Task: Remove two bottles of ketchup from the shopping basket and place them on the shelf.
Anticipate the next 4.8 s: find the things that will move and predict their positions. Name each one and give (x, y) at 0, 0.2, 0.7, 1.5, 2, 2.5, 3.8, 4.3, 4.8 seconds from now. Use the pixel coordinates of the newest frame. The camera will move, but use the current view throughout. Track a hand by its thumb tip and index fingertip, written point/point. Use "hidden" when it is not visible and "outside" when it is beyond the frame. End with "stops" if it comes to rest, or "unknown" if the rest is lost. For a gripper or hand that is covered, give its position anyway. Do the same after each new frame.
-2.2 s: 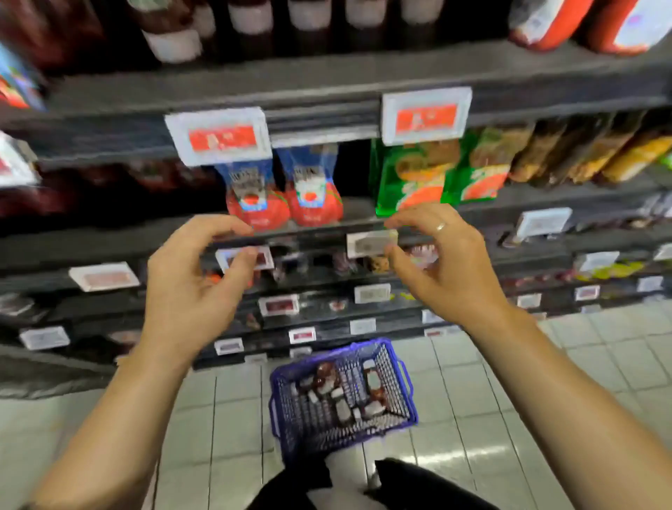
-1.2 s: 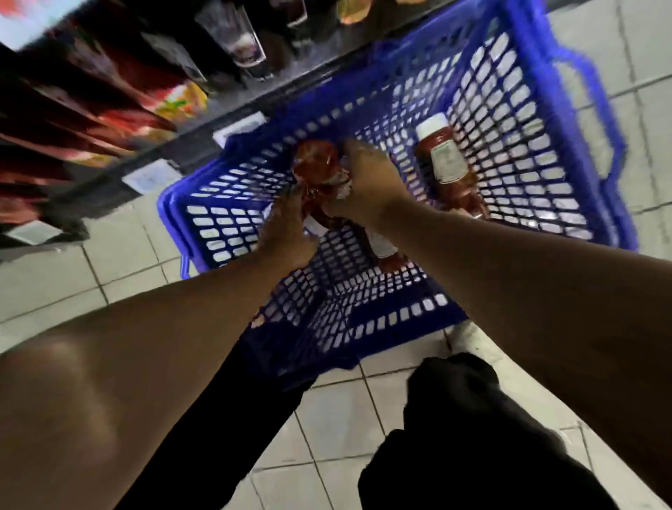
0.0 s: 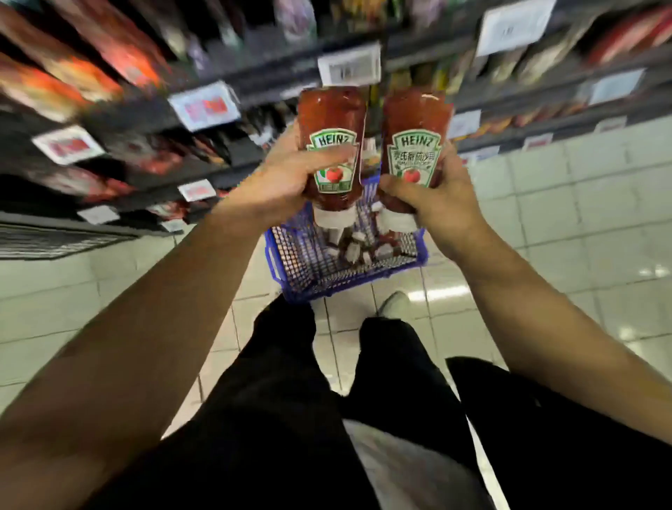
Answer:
Heinz ketchup bottle: (333, 156) outside hidden hidden hidden hidden hidden hidden hidden
Heinz ketchup bottle: (413, 158) outside hidden hidden hidden hidden hidden hidden hidden
left hand: (352, 163)/(349, 136) outside unknown
right hand: (381, 185)/(402, 155) (389, 49)/outside unknown

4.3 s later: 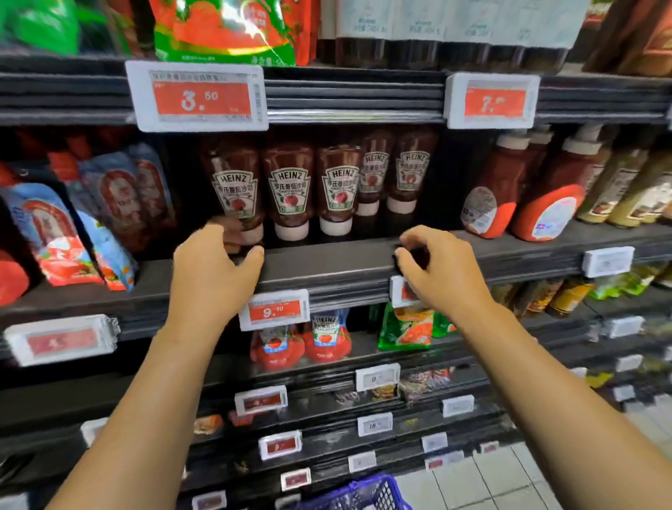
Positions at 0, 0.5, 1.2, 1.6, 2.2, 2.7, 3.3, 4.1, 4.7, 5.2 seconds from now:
Heinz ketchup bottle: hidden outside outside outside outside (380, 461) (266, 251) (285, 220) (283, 214) (276, 220)
Heinz ketchup bottle: hidden outside outside outside outside (434, 434) (385, 233) (376, 201) stops
left hand: (258, 246)/(241, 242) (299, 449)/(298, 438) outside outside outside/(321, 508) (380, 426)/(328, 388) (310, 255)/(253, 202) (299, 192)/(273, 192) (307, 202)/(272, 186) (269, 244)/(257, 196)
right hand: (399, 251)/(400, 243) (454, 421)/(453, 410) outside outside outside (407, 467)/(421, 423) (353, 239)/(372, 228) (355, 247)/(381, 217) (268, 269)/(292, 219) (270, 268)/(292, 210)

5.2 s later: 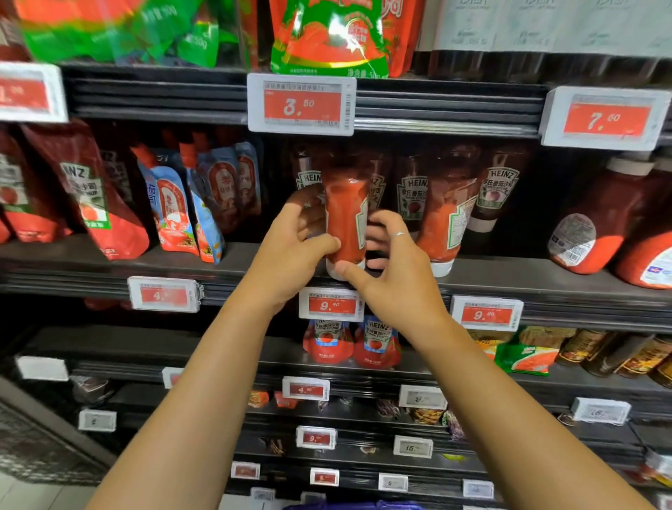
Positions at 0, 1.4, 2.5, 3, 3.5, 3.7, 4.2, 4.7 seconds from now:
Heinz ketchup bottle: (346, 221) (356, 220) (375, 216) (483, 218) (479, 200) (474, 200) (470, 200) (467, 199)
Heinz ketchup bottle: (448, 218) (448, 218) (511, 216) (517, 212) (521, 198) stops
left hand: (336, 242)/(333, 197) (414, 274)/(407, 238) (387, 226)/(369, 166) (476, 223)/(490, 151) (461, 192)/(490, 131) (458, 200)/(486, 129) (464, 201)/(480, 131) (455, 194)/(477, 134)
right hand: (333, 266)/(363, 214) (432, 256)/(473, 224) (496, 238)/(519, 199) (510, 237)/(551, 165) (507, 216)/(545, 155) (502, 223)/(542, 160) (498, 231)/(574, 182) (506, 246)/(537, 233)

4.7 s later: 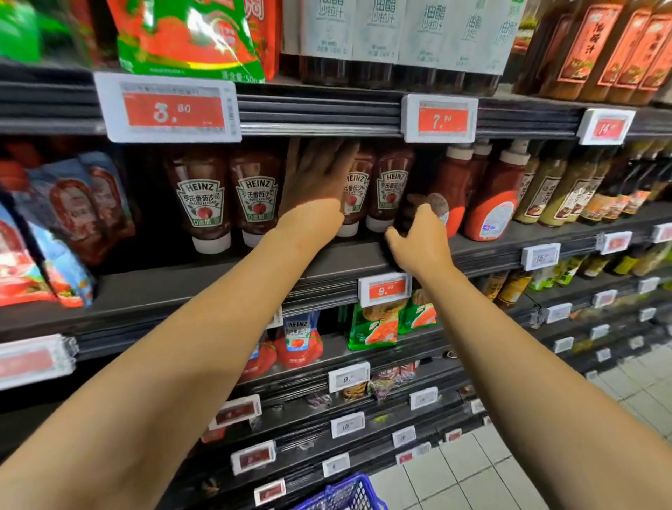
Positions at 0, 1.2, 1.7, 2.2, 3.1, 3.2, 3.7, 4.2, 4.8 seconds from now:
Heinz ketchup bottle: hidden outside outside outside outside outside (291, 391) (195, 247) (220, 231)
Heinz ketchup bottle: hidden outside outside outside (387, 501) (398, 488) (385, 368) (325, 217) (331, 213)
left hand: (343, 188)/(351, 132) outside outside outside outside outside/(311, 505) (324, 396)/(278, 365) (222, 256)/(196, 229) (249, 232)/(215, 210)
right hand: (390, 227)/(410, 212) outside unknown

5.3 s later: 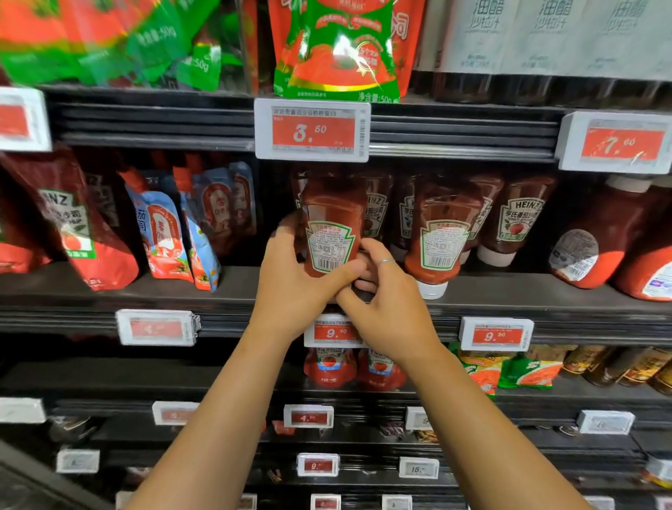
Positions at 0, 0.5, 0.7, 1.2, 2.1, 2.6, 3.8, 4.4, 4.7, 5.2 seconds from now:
Heinz ketchup bottle: (405, 216) (405, 216) (405, 216) (405, 216) (405, 216) (405, 216) (405, 216) (418, 217) (422, 220) (434, 237)
Heinz ketchup bottle: (481, 208) (481, 208) (481, 208) (481, 208) (481, 208) (481, 208) (480, 212) (462, 220) (477, 225) (491, 241)
Heinz ketchup bottle: (332, 240) (331, 239) (333, 238) (330, 236) (311, 227) (310, 227) (351, 234) stops
Heinz ketchup bottle: (442, 240) (442, 240) (442, 240) (442, 240) (443, 239) (421, 234) (464, 246) stops
left hand: (364, 262)/(323, 217) (343, 269)/(316, 236) (347, 264)/(327, 233) (338, 257)/(316, 227) (313, 248)/(295, 226) (316, 250)/(304, 229) (480, 251)/(487, 227) (438, 188)/(431, 160) (441, 185)/(433, 160) (425, 197)/(449, 168)
right hand: (336, 281)/(353, 235) (325, 292)/(352, 243) (323, 288)/(351, 245) (335, 271)/(351, 236) (389, 250)/(480, 220) (393, 265)/(415, 248) (482, 234)/(494, 188) (462, 209)/(473, 196) (472, 203)/(485, 166) (495, 214)/(502, 181)

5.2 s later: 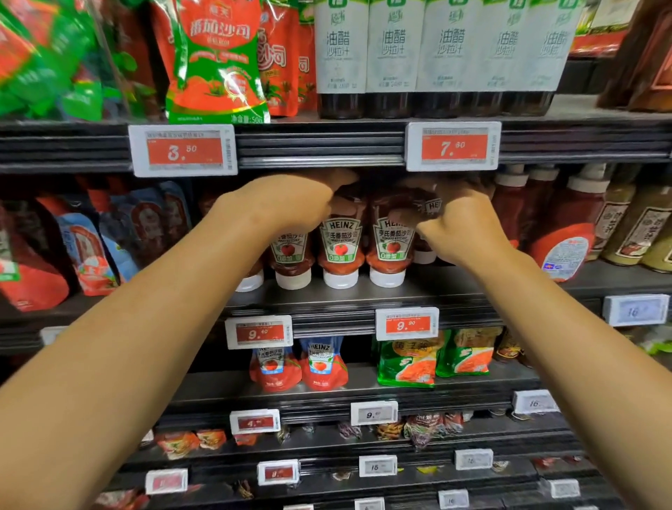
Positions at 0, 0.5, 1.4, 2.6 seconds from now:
Heinz ketchup bottle: (426, 221) (433, 219) (442, 230) (441, 231)
left hand: (333, 202)/(355, 175) (379, 203)/(346, 215) (406, 217)/(410, 158) (411, 291)/(414, 264)
right hand: (395, 214)/(402, 184) (437, 211)/(459, 182) (414, 244)/(457, 221) (444, 286)/(460, 251)

